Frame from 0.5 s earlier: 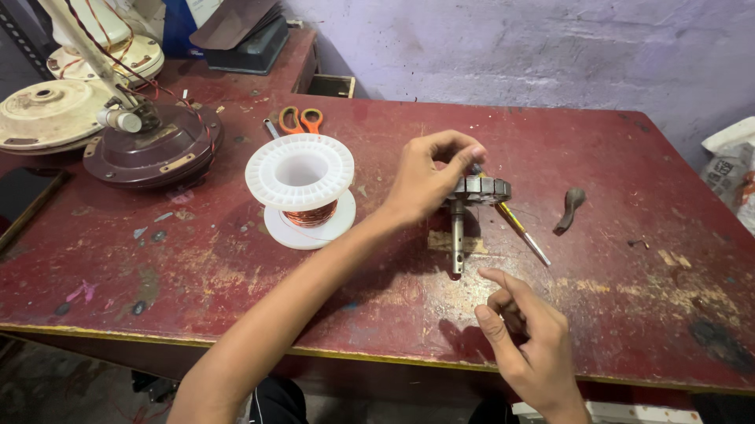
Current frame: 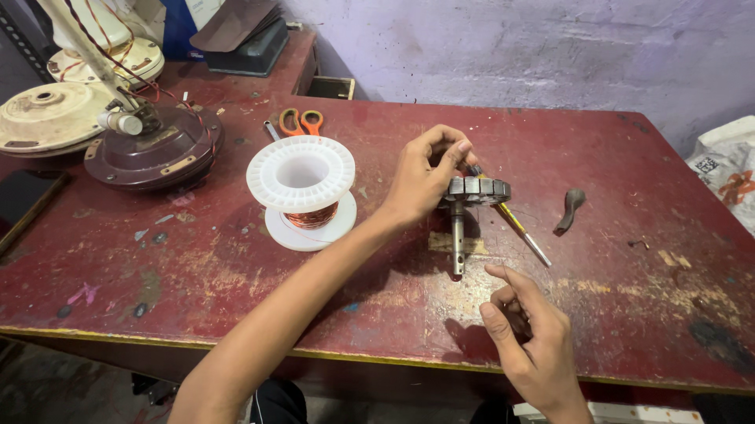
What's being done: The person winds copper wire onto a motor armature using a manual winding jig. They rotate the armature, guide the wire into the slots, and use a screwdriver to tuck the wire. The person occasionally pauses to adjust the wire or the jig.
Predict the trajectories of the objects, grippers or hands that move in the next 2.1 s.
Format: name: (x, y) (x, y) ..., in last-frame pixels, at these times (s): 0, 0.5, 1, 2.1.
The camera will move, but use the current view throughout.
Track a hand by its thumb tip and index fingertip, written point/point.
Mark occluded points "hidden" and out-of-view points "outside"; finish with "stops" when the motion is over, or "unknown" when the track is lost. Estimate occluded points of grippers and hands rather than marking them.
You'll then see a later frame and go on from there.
thin copper wire strand: hidden (489, 240) (484, 236) (570, 268)
left hand: (466, 142)/(471, 149) (477, 169)/(482, 163) (490, 176)/(498, 168) (432, 154)/(440, 151)
right hand: (486, 307)/(492, 270) (489, 306)/(496, 272) (485, 308)/(494, 275) (585, 292)/(591, 281)

